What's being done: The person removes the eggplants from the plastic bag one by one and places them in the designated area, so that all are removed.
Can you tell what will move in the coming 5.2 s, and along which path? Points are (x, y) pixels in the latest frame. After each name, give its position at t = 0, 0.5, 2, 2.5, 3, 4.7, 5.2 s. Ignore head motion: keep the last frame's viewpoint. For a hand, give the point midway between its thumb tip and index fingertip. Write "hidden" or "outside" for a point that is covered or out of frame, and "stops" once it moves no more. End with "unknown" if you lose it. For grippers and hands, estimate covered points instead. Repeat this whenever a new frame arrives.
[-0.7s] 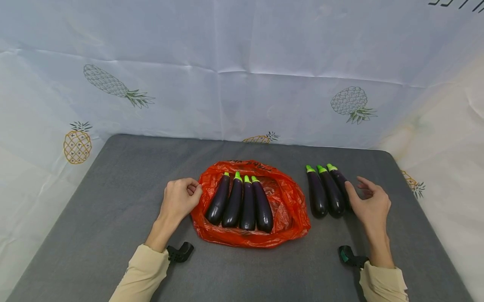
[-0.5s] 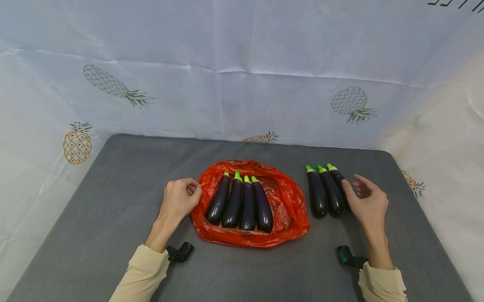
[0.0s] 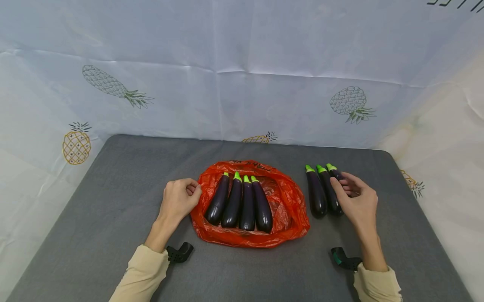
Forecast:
right hand: (340, 178) (328, 178) (291, 186) (282, 191) (273, 195) (261, 205) (263, 204)

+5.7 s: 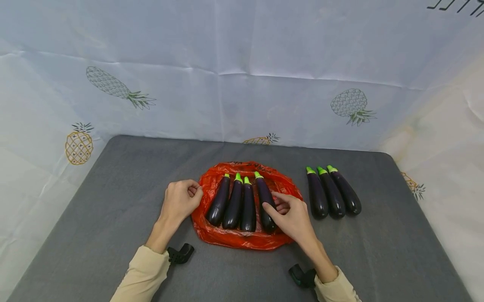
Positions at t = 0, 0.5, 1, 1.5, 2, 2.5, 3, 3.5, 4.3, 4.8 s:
purple eggplant with green stem: (266, 203) (271, 198) (280, 195) (291, 191) (306, 186) (327, 179) (348, 177) (360, 178) (359, 185) (357, 187)
right hand: (267, 202) (274, 199) (282, 195) (295, 191) (311, 187) (334, 181) (356, 177) (367, 174) (368, 183) (365, 186)

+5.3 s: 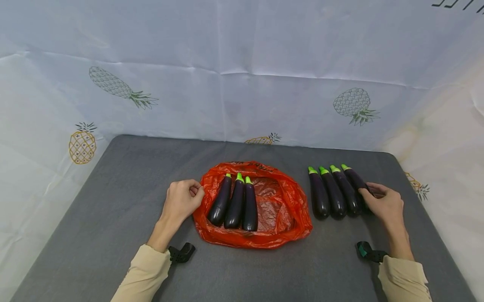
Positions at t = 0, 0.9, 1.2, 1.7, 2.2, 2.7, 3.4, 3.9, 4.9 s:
right hand: (369, 189) (370, 182) (364, 178) (349, 178) (327, 182) (306, 187) (286, 192) (275, 196) (254, 204)

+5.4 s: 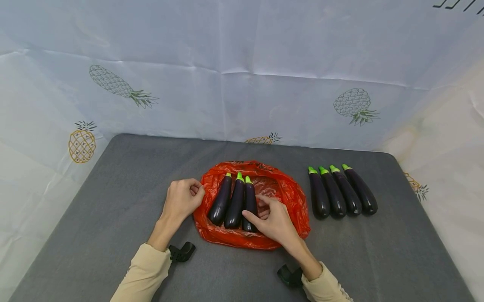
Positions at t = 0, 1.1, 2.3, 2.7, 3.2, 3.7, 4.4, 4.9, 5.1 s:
purple eggplant with green stem: (250, 206) (258, 203) (264, 200) (267, 197) (274, 191) (296, 181) (344, 171) (374, 173) (381, 175)
right hand: (248, 207) (257, 202) (264, 198) (267, 196) (274, 192) (298, 182) (350, 172) (382, 173) (390, 175)

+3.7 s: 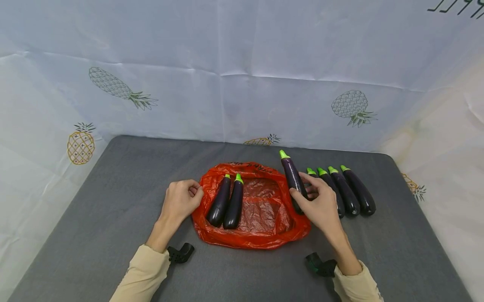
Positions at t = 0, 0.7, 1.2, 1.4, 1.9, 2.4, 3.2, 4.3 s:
purple eggplant with green stem: (295, 182) (342, 171) (371, 173) (379, 176) (375, 182) (371, 186) (370, 187) (373, 190)
right hand: (297, 183) (348, 173) (379, 174) (387, 176) (385, 184) (380, 188) (380, 188) (346, 178)

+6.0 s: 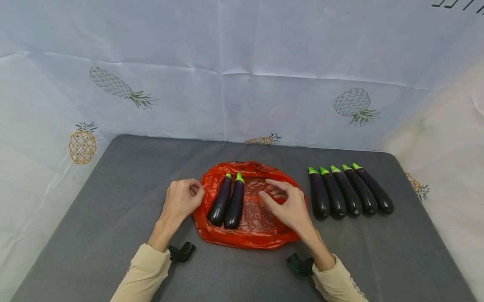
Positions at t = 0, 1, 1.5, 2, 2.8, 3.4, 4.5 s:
purple eggplant with green stem: (236, 202) (236, 202) (236, 203) (235, 204) (241, 197) (251, 192) (282, 197)
right hand: (264, 189) (244, 199) (238, 203) (235, 203) (242, 200) (252, 195) (285, 201)

